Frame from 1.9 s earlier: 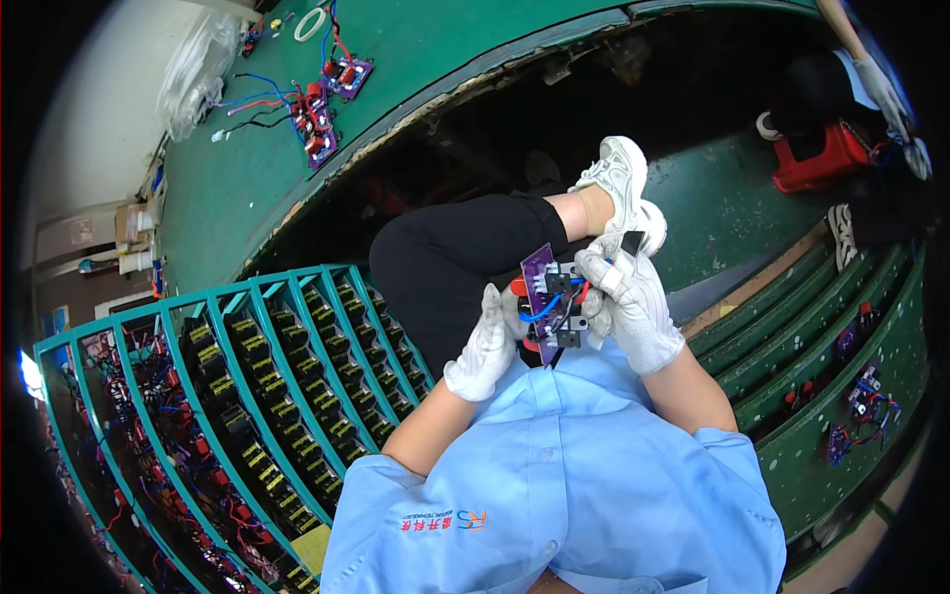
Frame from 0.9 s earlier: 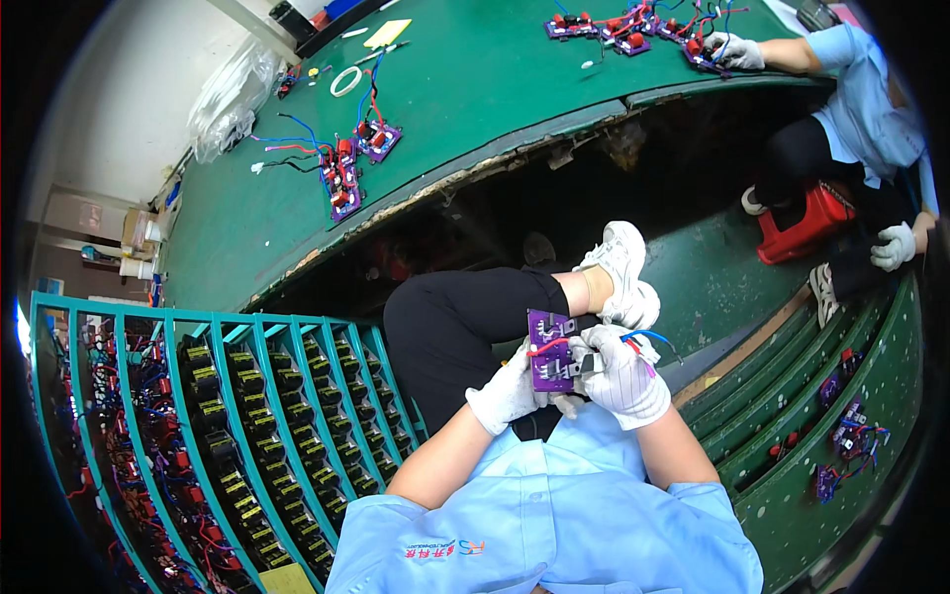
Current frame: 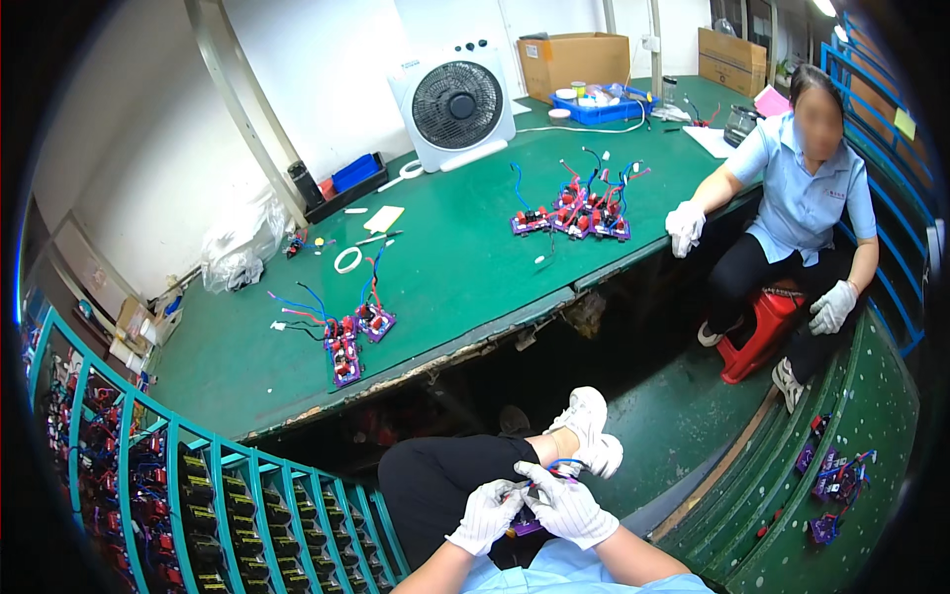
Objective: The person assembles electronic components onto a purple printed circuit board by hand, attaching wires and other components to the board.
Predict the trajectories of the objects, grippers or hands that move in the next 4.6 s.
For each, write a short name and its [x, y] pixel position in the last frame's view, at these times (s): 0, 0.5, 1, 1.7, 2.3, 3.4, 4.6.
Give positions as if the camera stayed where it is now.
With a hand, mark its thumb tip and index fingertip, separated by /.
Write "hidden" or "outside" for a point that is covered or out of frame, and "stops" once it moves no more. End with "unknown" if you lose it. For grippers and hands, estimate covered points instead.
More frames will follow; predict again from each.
purple circuit board with wires: [527, 515] [494, 511] [521, 492] [507, 517] [516, 538] [531, 479] [542, 488]
left hand: [520, 500]/[518, 496] [483, 475]/[481, 469] [485, 479]/[492, 474] [468, 460]/[495, 498] [530, 494]/[539, 507] [508, 498]/[528, 491] [538, 503]/[502, 435]
right hand: [529, 501]/[522, 471] [508, 511]/[496, 476] [598, 458]/[599, 449] [583, 465]/[579, 466] [532, 469]/[537, 447] [532, 484]/[532, 469] [569, 464]/[543, 465]

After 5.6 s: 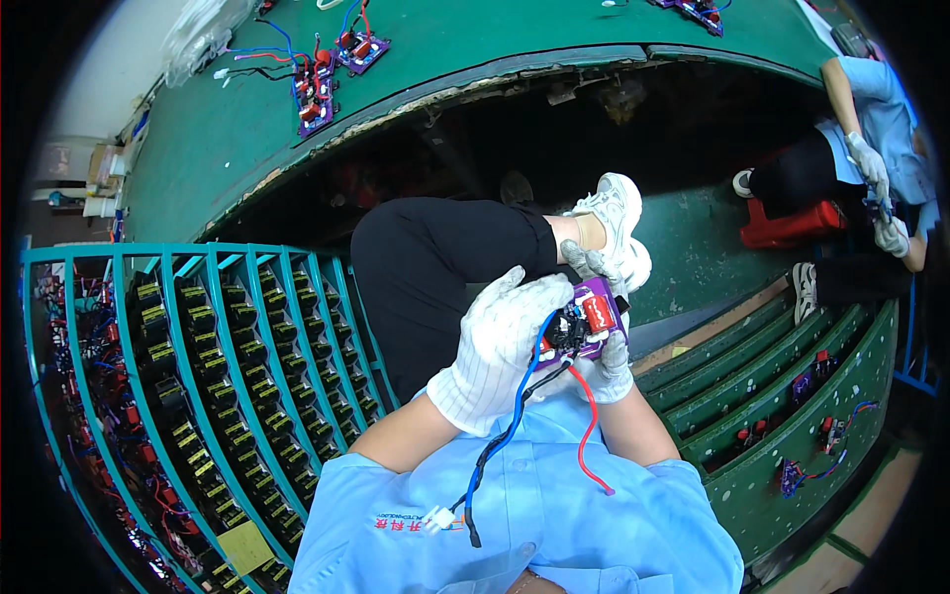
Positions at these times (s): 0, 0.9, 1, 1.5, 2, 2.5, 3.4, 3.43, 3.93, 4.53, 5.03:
purple circuit board with wires: [579, 322] [549, 322] [550, 322] [556, 348] [528, 313] [549, 298] [556, 307] [556, 307] [545, 294] [548, 285] [564, 300]
left hand: [564, 342]/[564, 296] [509, 303]/[519, 291] [513, 308]/[523, 292] [499, 339]/[502, 312] [480, 311]/[481, 280] [549, 330]/[494, 236] [463, 319]/[480, 236] [450, 329]/[480, 236] [543, 330]/[478, 238] [546, 306]/[478, 228] [535, 310]/[495, 228]
right hand: [618, 337]/[586, 258] [540, 341]/[577, 293] [542, 340]/[579, 295] [598, 312]/[564, 297] [549, 362]/[565, 298] [555, 359]/[571, 286] [542, 379]/[580, 292] [545, 378]/[580, 291] [549, 353]/[564, 293] [553, 340]/[589, 283] [615, 319]/[596, 300]

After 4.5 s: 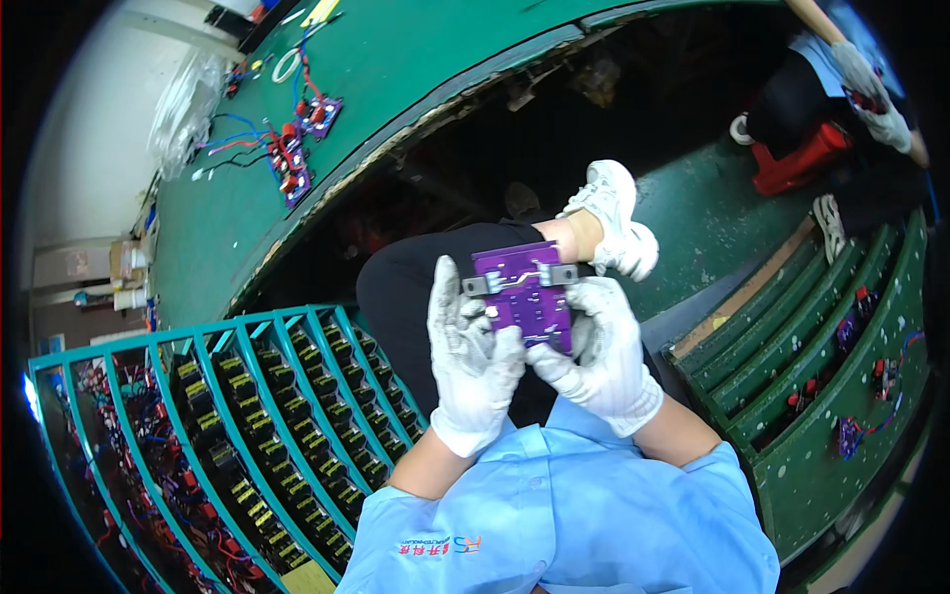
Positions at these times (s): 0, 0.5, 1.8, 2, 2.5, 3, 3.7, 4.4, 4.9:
purple circuit board with wires: [524, 300] [542, 313] [567, 321] [548, 312] [414, 152] [373, 88] stops
purple circuit board with wires: [849, 437] [849, 437] [849, 437] [849, 437] [849, 437] [849, 437] [849, 437] [842, 438] [850, 367]
left hand: [521, 323]/[446, 259] [502, 332]/[460, 256] [510, 312]/[557, 300] [504, 296]/[534, 277] [367, 143]/[411, 116] [498, 183]/[481, 159] [487, 175]/[486, 183] [494, 175]/[496, 180] [497, 182]/[495, 183]
right hand: [536, 355]/[566, 289] [598, 322]/[579, 305] [591, 323]/[583, 286] [565, 324]/[562, 298] [600, 275]/[604, 247] [666, 263]/[650, 223] [745, 306]/[736, 273] [870, 426]/[863, 438] [884, 363]/[880, 356]

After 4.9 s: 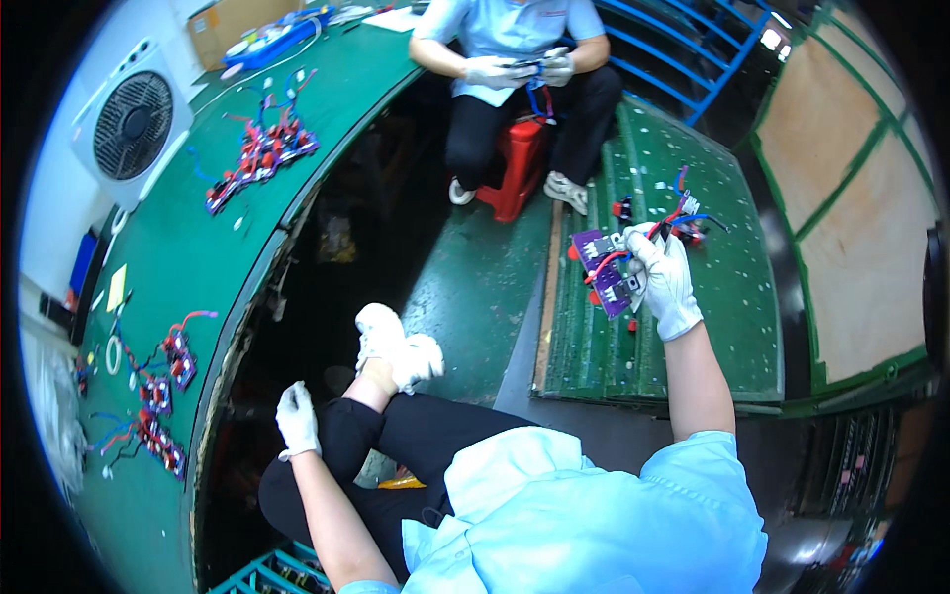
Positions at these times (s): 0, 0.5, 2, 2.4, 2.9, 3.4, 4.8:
purple circuit board with wires: [607, 272] [464, 340] [376, 453] [378, 451] [381, 449] [389, 448] [398, 493]
left hand: [299, 384]/[300, 386] [319, 394]/[296, 381] [348, 451]/[380, 415] [349, 448]/[399, 416] [363, 440]/[411, 425] [383, 444]/[400, 413] [360, 497]/[411, 497]
right hand: [631, 235]/[625, 235] [485, 298]/[480, 303] [385, 436]/[359, 431] [386, 438]/[361, 431] [379, 439]/[377, 433] [413, 444]/[394, 432] [423, 414]/[405, 414]

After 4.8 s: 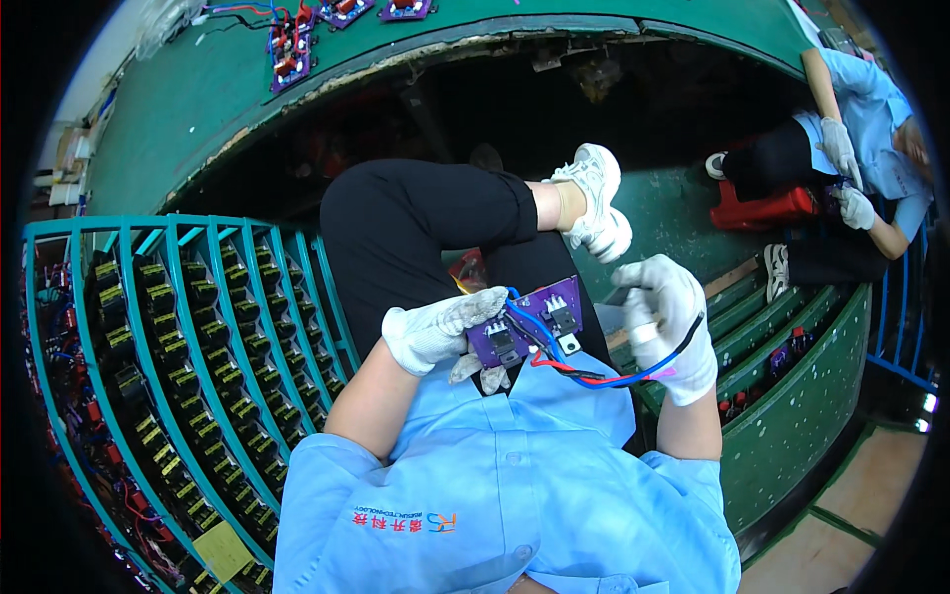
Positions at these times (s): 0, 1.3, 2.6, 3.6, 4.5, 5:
purple circuit board with wires: [525, 327] [546, 335] [547, 271] [519, 265] [521, 258] [514, 277]
left hand: [486, 288]/[519, 338] [507, 282]/[546, 341] [514, 273]/[552, 282] [498, 260]/[507, 216] [523, 257]/[532, 252] [493, 247]/[518, 262]
right hand: [637, 296]/[629, 278] [616, 311]/[615, 292] [599, 296]/[609, 277] [566, 267]/[569, 292] [556, 277]/[559, 269] [510, 316]/[526, 294]

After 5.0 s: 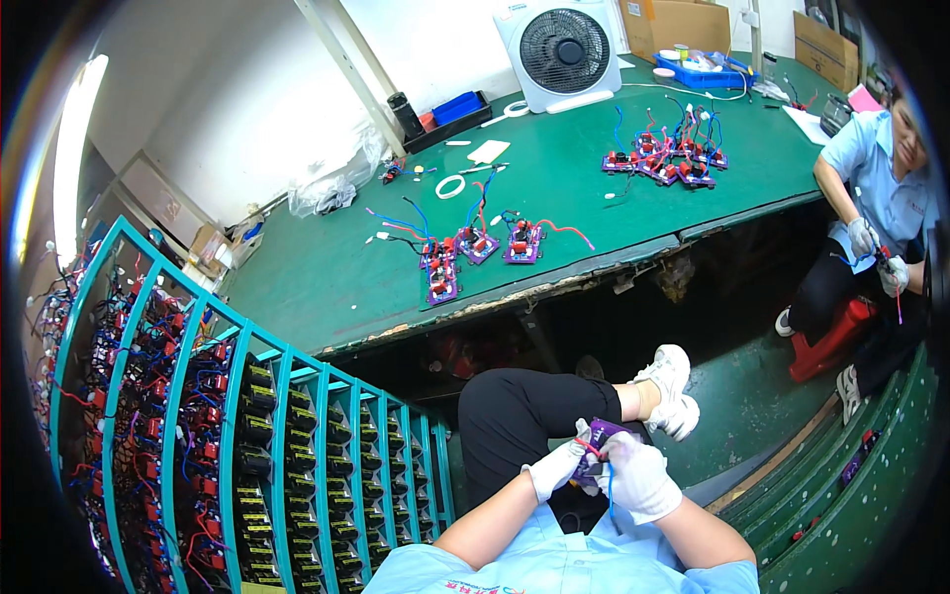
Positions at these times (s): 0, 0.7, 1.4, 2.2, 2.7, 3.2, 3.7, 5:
purple circuit board with wires: [601, 451] [616, 485] [618, 505] [613, 437] [611, 464] [618, 454] [637, 458] [596, 463]
left hand: [587, 431]/[607, 443] [597, 443]/[629, 458] [629, 474]/[623, 483] [598, 418]/[605, 403] [606, 440]/[606, 438] [605, 421]/[605, 423] [608, 450]/[616, 400] [580, 439]/[614, 435]
right hand: [595, 476]/[607, 459] [690, 400]/[680, 405] [615, 427]/[618, 428] [598, 452]/[618, 412] [621, 444]/[605, 442] [631, 436]/[611, 441] [658, 428]/[622, 433] [616, 458]/[628, 422]

